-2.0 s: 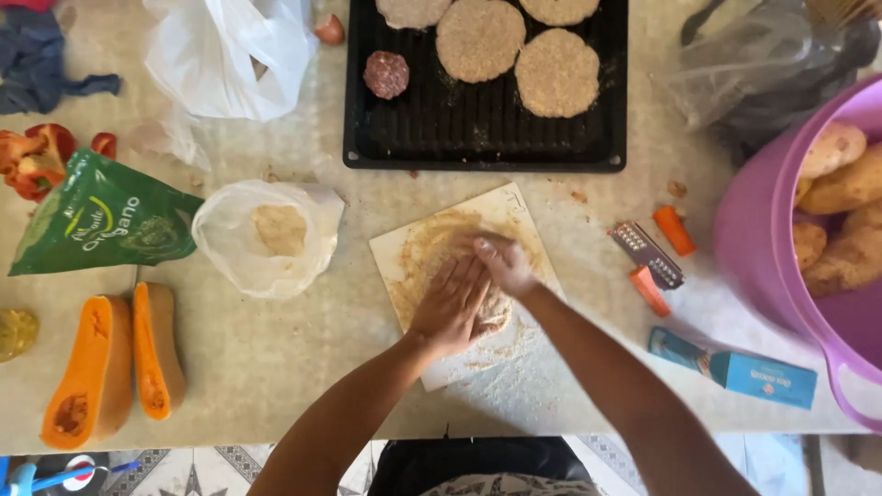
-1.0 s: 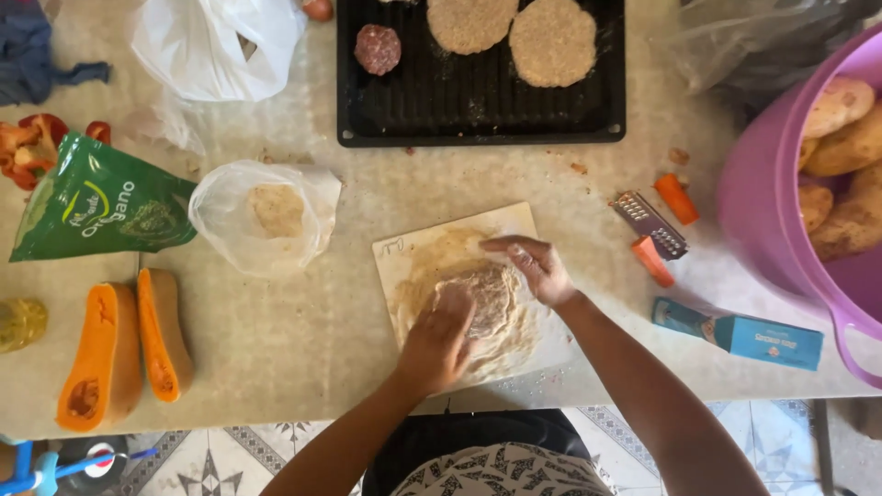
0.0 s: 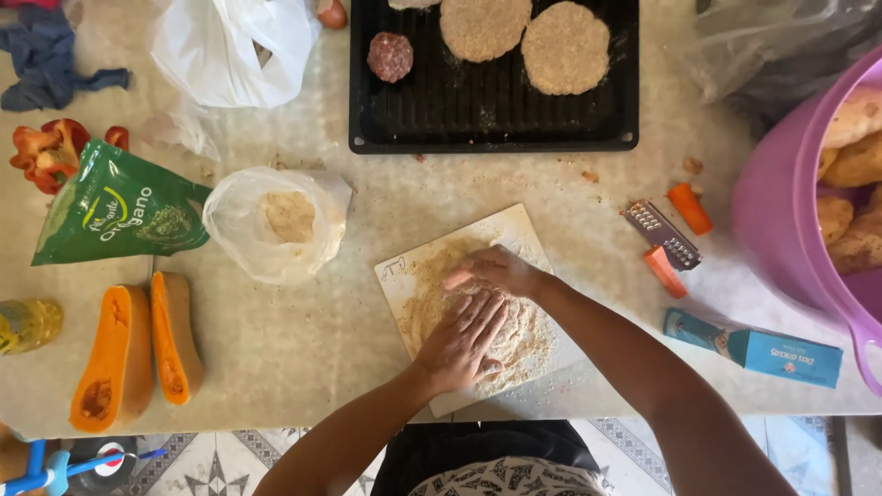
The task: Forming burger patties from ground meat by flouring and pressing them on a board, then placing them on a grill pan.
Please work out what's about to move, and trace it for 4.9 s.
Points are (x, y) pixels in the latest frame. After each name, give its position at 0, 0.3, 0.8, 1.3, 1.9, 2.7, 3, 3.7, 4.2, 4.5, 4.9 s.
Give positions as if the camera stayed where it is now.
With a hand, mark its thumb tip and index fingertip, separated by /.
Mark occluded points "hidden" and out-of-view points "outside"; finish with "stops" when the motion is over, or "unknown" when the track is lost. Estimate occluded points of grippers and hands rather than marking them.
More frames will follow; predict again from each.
white square cutting board: (477, 306) (477, 306) (476, 305) (460, 281) (473, 281) (473, 281) (473, 281) (473, 281) (480, 279) (484, 281) (488, 279)
floured burger patty: (482, 306) (480, 303) (488, 302) (470, 288) (478, 291) (488, 280) (487, 274) (483, 276) (491, 268) stops
left hand: (505, 364)/(507, 307) (506, 366)/(508, 308) (510, 331)/(514, 291) (474, 323)/(476, 283) (487, 330)/(489, 277) (511, 323)/(498, 268) (510, 331)/(502, 271) (496, 336)/(508, 277) (515, 310)/(514, 263) (514, 335)/(515, 269) (522, 338)/(515, 261)
right hand: (463, 266)/(447, 281) (476, 263)/(456, 264) (540, 279)/(523, 264) (504, 245)/(492, 234) (451, 234)/(435, 238) (503, 220)/(477, 223) (482, 228)/(460, 238) (506, 281)/(504, 252) (547, 219)/(529, 206) (503, 263)/(492, 232) (542, 256)/(529, 228)

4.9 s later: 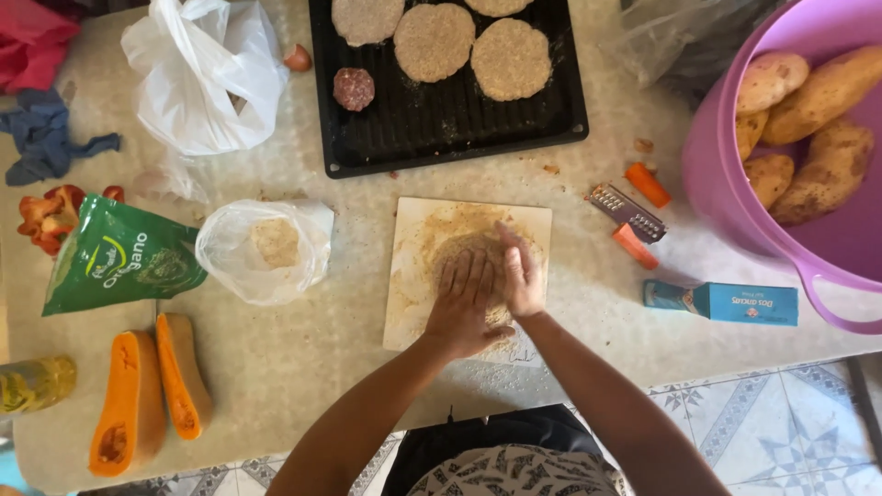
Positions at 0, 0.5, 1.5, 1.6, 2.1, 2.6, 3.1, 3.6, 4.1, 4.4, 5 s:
floured burger patty: (471, 271) (461, 274) (454, 267) (448, 271) (454, 265) (458, 267) (455, 268) (456, 268) (461, 273) (462, 272) (444, 278)
left hand: (511, 334)/(492, 262) (478, 324)/(464, 262) (465, 298)/(451, 248) (411, 277)/(396, 245) (390, 307)/(373, 282) (391, 324)/(379, 299) (390, 321)/(383, 296) (396, 315)/(397, 292) (444, 302)/(445, 278) (433, 293)/(425, 267) (423, 274)/(410, 247)
right hand: (513, 251)/(498, 228) (487, 247)/(480, 221) (501, 236)/(487, 221) (453, 273)/(453, 230) (424, 305)/(430, 244) (433, 308)/(414, 283) (425, 287)/(425, 244) (432, 296)/(428, 247) (483, 243)/(484, 222) (460, 261)/(471, 232) (457, 280)/(444, 249)

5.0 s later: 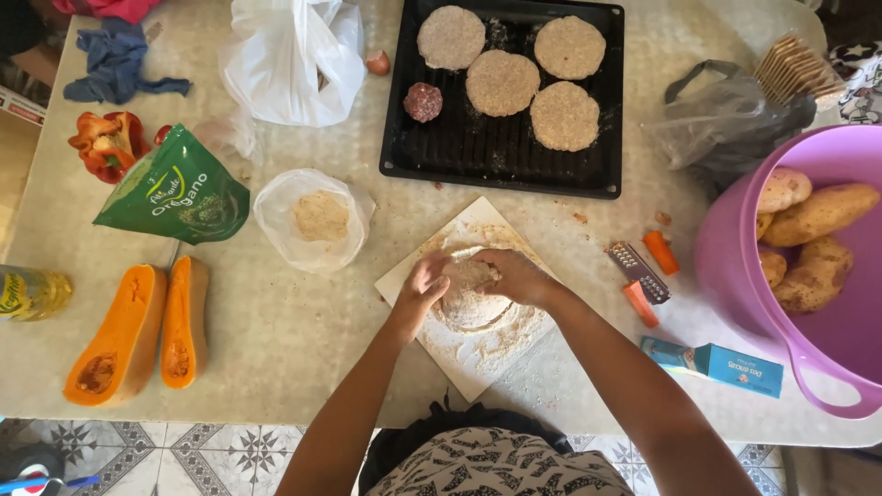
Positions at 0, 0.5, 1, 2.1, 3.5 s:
floured burger patty: (469, 288) (481, 268) (496, 159) (495, 141) (495, 141)
raw ground meat ball: (423, 102) (423, 102) (423, 102) hidden (466, 279)
left hand: (450, 280)/(440, 253) (459, 276)/(457, 268) (473, 158)/(474, 146) (436, 117)/(444, 92) (476, 275)/(463, 260)
right hand: (477, 294)/(471, 263) (496, 264)/(502, 238) (509, 146)/(517, 138) (520, 174)/(516, 162) (481, 289)/(482, 266)

